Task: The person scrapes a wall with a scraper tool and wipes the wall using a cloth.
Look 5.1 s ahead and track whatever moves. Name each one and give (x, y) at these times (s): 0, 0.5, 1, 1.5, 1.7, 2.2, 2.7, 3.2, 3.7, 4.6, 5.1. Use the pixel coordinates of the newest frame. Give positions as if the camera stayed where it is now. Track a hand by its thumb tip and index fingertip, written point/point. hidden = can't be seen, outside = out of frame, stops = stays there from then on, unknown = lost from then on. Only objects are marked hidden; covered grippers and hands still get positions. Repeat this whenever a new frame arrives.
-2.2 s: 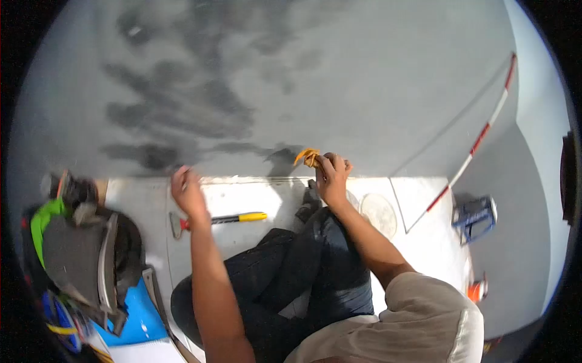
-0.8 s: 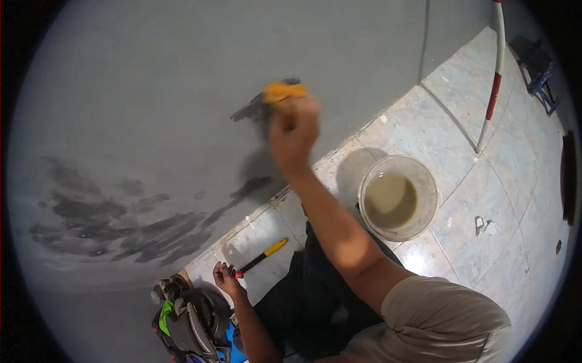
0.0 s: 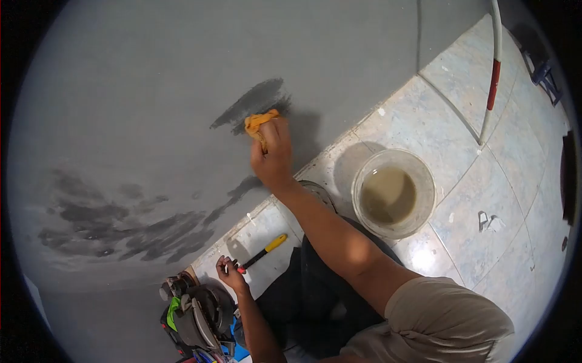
yellow cloth: (259, 123) (330, 103) (357, 128) (347, 123) (345, 131) (328, 141) (324, 141) (330, 145) (305, 157) (313, 153) (356, 128)
white cigarette: (226, 269) (231, 270) (226, 265) (226, 259) (220, 254) (231, 257) (237, 259) (236, 259) (238, 256) stops
left hand: (229, 259)/(225, 256) (234, 259)/(230, 257) (230, 256)/(227, 253) (228, 250)/(225, 247) (223, 246)/(219, 243) (235, 249)/(231, 246) (241, 251)/(239, 249) (241, 250)/(239, 248) (242, 247)/(239, 244) stops
right hand: (266, 134)/(269, 127) (324, 111)/(334, 107) (349, 132)/(357, 130) (337, 132)/(345, 126) (333, 133)/(338, 129) (316, 148)/(325, 145) (315, 149)/(319, 146) (321, 151)/(327, 152) (311, 154)/(316, 154) (308, 161)/(315, 159) (343, 132)/(349, 133)

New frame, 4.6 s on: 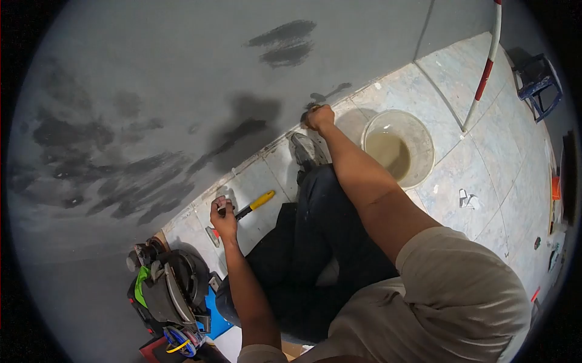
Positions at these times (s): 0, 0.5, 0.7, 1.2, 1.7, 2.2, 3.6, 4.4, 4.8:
yellow cloth: (311, 111) (357, 93) (353, 85) (346, 84) (351, 83) (300, 87) (225, 200) hidden hidden
right hand: (306, 117)/(312, 117) (345, 94)/(350, 97) (341, 92)/(345, 90) (339, 91)/(342, 88) (342, 89)/(346, 87) (302, 86)/(306, 79) (229, 206)/(219, 186) unknown

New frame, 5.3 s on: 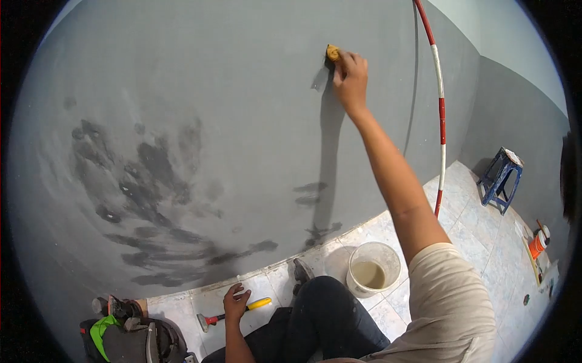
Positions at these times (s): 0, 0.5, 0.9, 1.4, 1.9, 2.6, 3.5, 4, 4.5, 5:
yellow cloth: (333, 54) (315, 88) (312, 92) (315, 91) (314, 90) (318, 94) (332, 99) (354, 89) (357, 91) (406, 70)
white cigarette: (240, 293) (239, 294) (239, 296) (242, 299) (244, 299) (245, 302) (245, 303) (247, 305) (245, 301) (226, 311)
left hand: (249, 293)/(241, 284) (249, 294)/(240, 286) (250, 294)/(240, 286) (251, 296)/(241, 289) (254, 298)/(243, 290) (257, 302)/(244, 293) (257, 303)/(245, 294) (259, 306)/(248, 298) (255, 302)/(247, 294) (235, 304)/(231, 300)
right hand: (339, 67)/(339, 51) (323, 97)/(320, 84) (326, 102)/(318, 90) (328, 103)/(322, 92) (326, 103)/(319, 88) (328, 107)/(321, 91) (341, 111)/(334, 94) (355, 100)/(355, 85) (361, 102)/(357, 89) (408, 77)/(410, 68)

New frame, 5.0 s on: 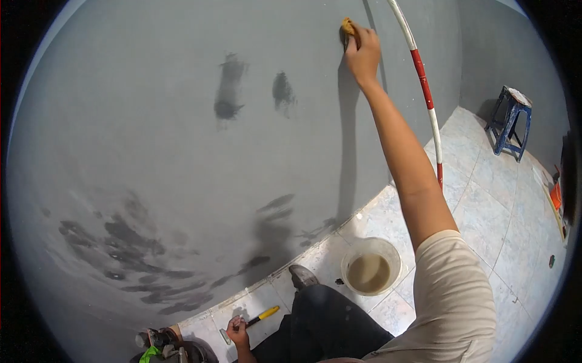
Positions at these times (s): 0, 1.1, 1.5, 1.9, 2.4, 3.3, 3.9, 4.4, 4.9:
yellow cloth: (348, 28) (320, 52) (324, 12) outside (351, 12) (330, 56) outside (311, 108) (326, 75)
white cigarette: (236, 328) (241, 326) (244, 322) (243, 323) (246, 326) (247, 326) (249, 324) (250, 329) (251, 329)
left hand: (242, 320)/(239, 317) (246, 320)/(243, 316) (246, 320)/(243, 314) (252, 322)/(245, 315) (254, 325)/(246, 317) (259, 321)/(247, 320) (253, 319)/(251, 318) (260, 324)/(253, 321) (260, 325)/(254, 322)
right hand: (354, 36)/(353, 23) (333, 59)/(326, 45) (332, 23)/(328, 9) outside (355, 23)/(352, 10) (339, 70)/(336, 57) (336, 2)/outside (323, 116)/(318, 105) (332, 83)/(330, 69)

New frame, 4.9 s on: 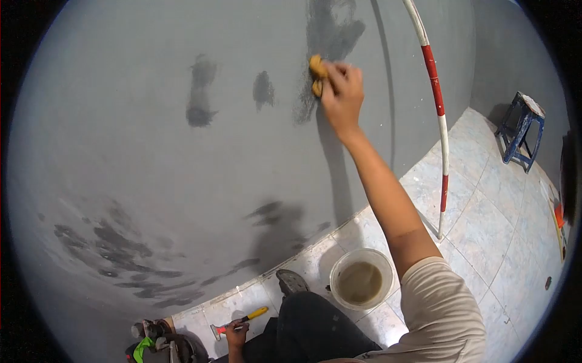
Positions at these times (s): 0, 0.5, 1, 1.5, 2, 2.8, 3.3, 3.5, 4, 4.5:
yellow cloth: (317, 73) (296, 90) (283, 133) (351, 92) (324, 121) (338, 80) (384, 120) (378, 129) (384, 126) (348, 125)
right hand: (325, 82)/(321, 65) (309, 104)/(305, 88) (296, 142)/(290, 128) (350, 104)/(354, 91) (334, 129)/(331, 117) (344, 95)/(342, 82) (385, 126)/(389, 120) (381, 137)/(383, 131) (385, 133)/(387, 128) (359, 128)/(356, 121)

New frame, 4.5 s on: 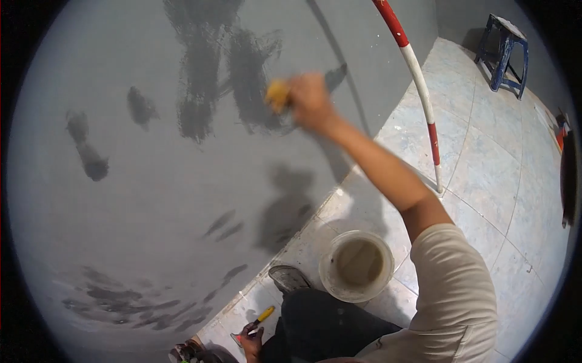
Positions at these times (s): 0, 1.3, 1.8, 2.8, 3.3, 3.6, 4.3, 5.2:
yellow cloth: (277, 95) (346, 101) (342, 100) (370, 177) (249, 278) (229, 315) (223, 344) (232, 342)
white cigarette: (253, 331) (255, 329) (256, 328) (253, 330) (244, 328) (229, 336) (222, 348) (234, 347)
left hand: (262, 329)/(253, 324) (264, 328)/(256, 323) (263, 327)/(253, 322) (260, 327)/(250, 322) (248, 326)/(241, 321) (227, 337)/(220, 327) (218, 349)/(222, 343) (232, 346)/(229, 337)
right hand: (295, 94)/(287, 87) (342, 104)/(346, 102) (339, 102)/(345, 100) (366, 167)/(365, 169) (250, 287)/(251, 262) (236, 318)/(227, 310) (227, 346)/(224, 339) (237, 347)/(233, 339)

